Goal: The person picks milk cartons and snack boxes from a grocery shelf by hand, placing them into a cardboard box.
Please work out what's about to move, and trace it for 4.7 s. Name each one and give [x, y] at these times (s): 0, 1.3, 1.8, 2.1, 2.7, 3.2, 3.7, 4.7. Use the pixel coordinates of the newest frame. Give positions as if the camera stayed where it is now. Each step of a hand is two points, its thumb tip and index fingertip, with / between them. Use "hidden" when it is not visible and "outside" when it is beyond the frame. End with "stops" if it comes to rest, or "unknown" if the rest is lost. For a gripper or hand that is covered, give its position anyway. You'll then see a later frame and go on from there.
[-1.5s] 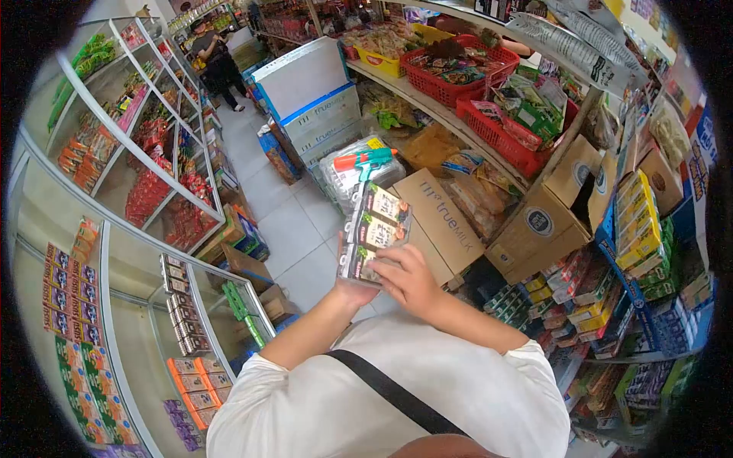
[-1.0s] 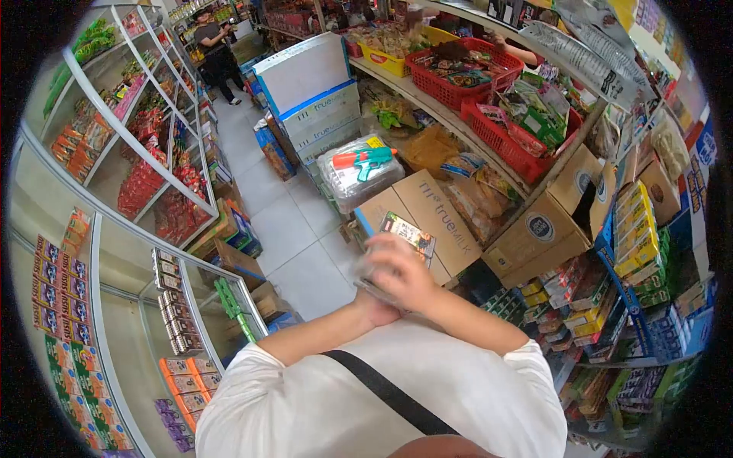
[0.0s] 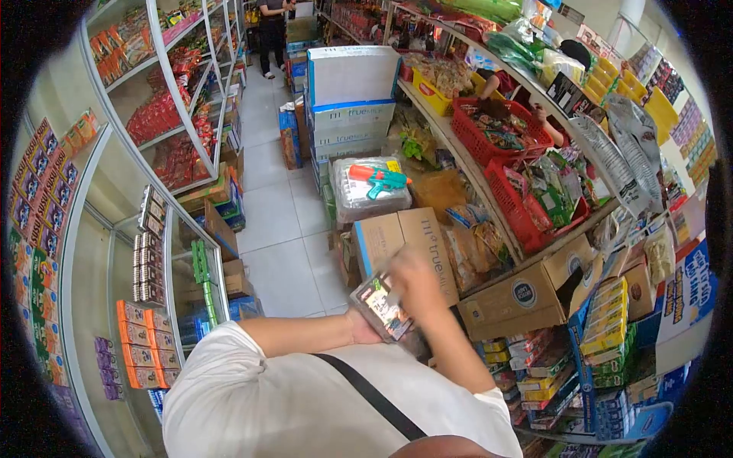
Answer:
dark shrink-wrapped milk carton pack: [386, 305] [415, 298] [407, 293] [391, 287] [423, 293] [478, 301] [461, 287] [372, 292]
grey cleaning cloth: [392, 278] [353, 308] [362, 291] [434, 267] [425, 319] hidden hidden [371, 295]
left hand: [384, 288]/[409, 297] [394, 295]/[416, 318] [390, 293]/[411, 310] [387, 287]/[409, 300] [410, 282]/[418, 276] [286, 353]/[277, 351] [292, 315]/[281, 308] [353, 261]/[385, 263]
right hand: [395, 278]/[389, 267] [366, 308]/[360, 300] [372, 303]/[366, 288] [434, 270]/[442, 258] [443, 296]/[420, 280] [484, 296]/[468, 286] [477, 285]/[456, 273] [372, 311]/[369, 295]

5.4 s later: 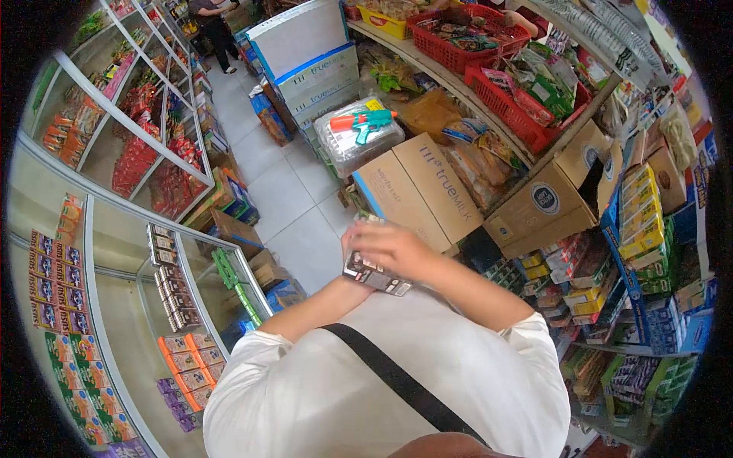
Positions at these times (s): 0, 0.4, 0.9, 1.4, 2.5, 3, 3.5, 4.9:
dark shrink-wrapped milk carton pack: [376, 256] [382, 256] [377, 257] [385, 264] [391, 248] [385, 231] [260, 248] [138, 255]
grey cleaning cloth: [357, 238] [376, 239] [395, 263] [393, 247] [430, 240] [391, 245] [334, 252] [369, 229]
left hand: [352, 226]/[381, 222] [351, 234]/[387, 226] [347, 240]/[389, 235] [358, 233]/[392, 232] [389, 251]/[384, 232] [358, 234]/[335, 206] [277, 234]/[293, 222] [136, 251]/[144, 254]
right hand: [363, 255]/[354, 242] [376, 242]/[370, 226] [401, 279]/[386, 269] [400, 253]/[389, 241] [420, 241]/[425, 239] [427, 234]/[421, 211] [335, 264]/[321, 250] [364, 232]/[368, 226]

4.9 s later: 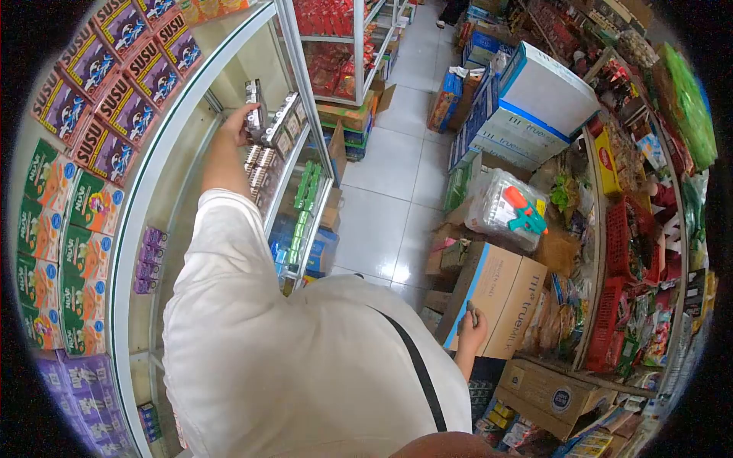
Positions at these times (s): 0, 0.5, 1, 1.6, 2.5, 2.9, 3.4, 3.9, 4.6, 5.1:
dark shrink-wrapped milk carton pack: [255, 111] [267, 118] [266, 118] [272, 117] [347, 179] [347, 179] hidden hidden hidden hidden
grey cleaning cloth: [472, 314] [463, 311] [462, 316] [456, 308] [571, 451] [530, 391] [499, 331] [527, 314] [506, 344] [538, 275]
left hand: [256, 104]/[260, 113] [282, 98]/[278, 109] [268, 94]/[263, 102] [280, 92]/[268, 104] [521, 302]/[531, 289] [489, 344]/[499, 329] [498, 288]/[514, 283] [505, 284]/[519, 278] stops
right hand: [468, 313]/[473, 310] [457, 309]/[464, 306] [455, 313]/[460, 309] [452, 307]/[457, 303] [572, 449]/[577, 452] [524, 391]/[531, 390] [494, 330]/[502, 329] [520, 314]/[529, 310] [496, 345]/[507, 341] [531, 279]/[537, 273]

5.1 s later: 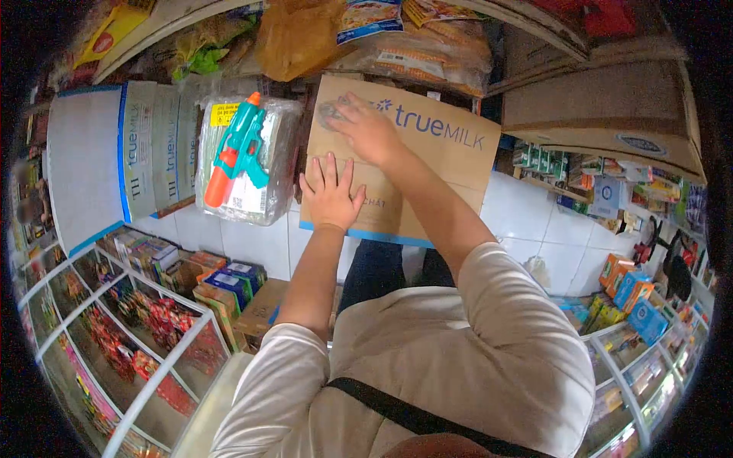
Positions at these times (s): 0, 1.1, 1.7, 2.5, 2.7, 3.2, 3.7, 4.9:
grey cleaning cloth: [337, 113] [459, 216] [416, 236] [447, 251] [454, 255] [424, 167] [338, 143] [315, 83]
left hand: [361, 187]/[349, 160] [364, 188]/[352, 160] [365, 188]/[352, 160] [365, 190]/[351, 163] [365, 190]/[352, 162] [362, 187]/[349, 160] [361, 188]/[349, 162] [319, 86]/[318, 80]
right hand: [346, 129]/[333, 117] [453, 226]/[456, 211] [404, 245]/[418, 237] [439, 251]/[436, 234] [446, 244]/[461, 247] [398, 159]/[408, 139] [393, 136]/[409, 116] [384, 138]/[396, 116]

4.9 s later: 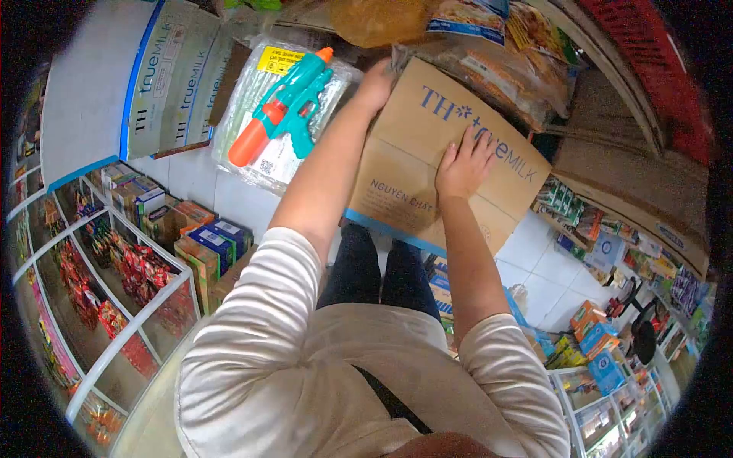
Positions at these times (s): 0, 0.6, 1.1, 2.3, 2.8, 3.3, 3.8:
grey cleaning cloth: [396, 61] [359, 117] [324, 186] [441, 176] [479, 188] [401, 121] [506, 169]
left hand: [402, 66]/[397, 58] [373, 120]/[376, 115] [333, 190]/[341, 180] [453, 185]/[445, 154] [401, 176]/[391, 143] [384, 165]/[378, 133] [387, 165]/[376, 132]
right hand: [451, 144]/[471, 127] [451, 144]/[471, 126] [451, 144]/[472, 125] [441, 171]/[446, 146] [482, 211]/[494, 187] [392, 140]/[395, 110] [490, 171]/[503, 156]

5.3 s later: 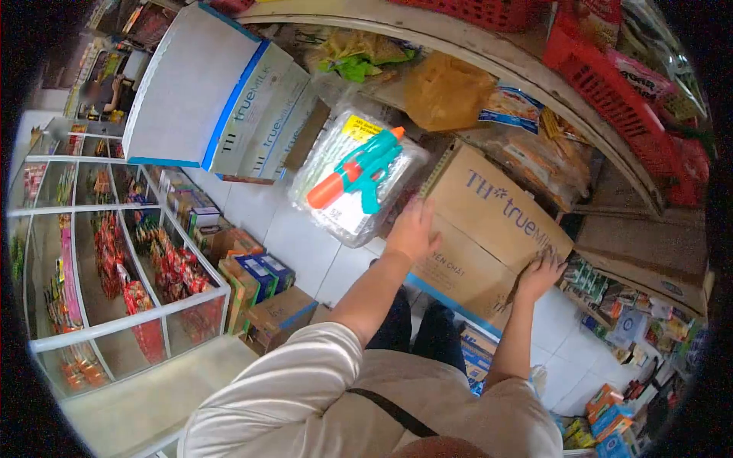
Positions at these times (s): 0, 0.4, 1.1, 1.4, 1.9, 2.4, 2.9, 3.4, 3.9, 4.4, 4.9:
grey cleaning cloth: [550, 259] [530, 122] hidden hidden hidden [519, 303] [497, 212] [481, 223] [501, 212] [474, 208] [501, 212]
blue and white Meizan flour bag: [512, 108] [512, 108] [520, 113] [530, 171] [502, 217] [505, 247] [499, 238] [502, 235] [497, 233] stops
left hand: [435, 234]/[427, 198] [437, 235]/[429, 198] [436, 236]/[427, 200] [435, 233]/[429, 198] [438, 235]/[431, 199] [434, 234]/[429, 199] [438, 234]/[434, 201] [462, 257]/[462, 228] stops
right hand: [540, 256]/[546, 245] [523, 130]/[528, 114] [541, 118]/[548, 112] [566, 191]/[565, 185] [479, 251]/[503, 231] [515, 263]/[512, 255] [500, 225]/[509, 207] [482, 240]/[480, 224] [503, 226]/[505, 210] [483, 220]/[479, 203] [504, 232]/[503, 212]

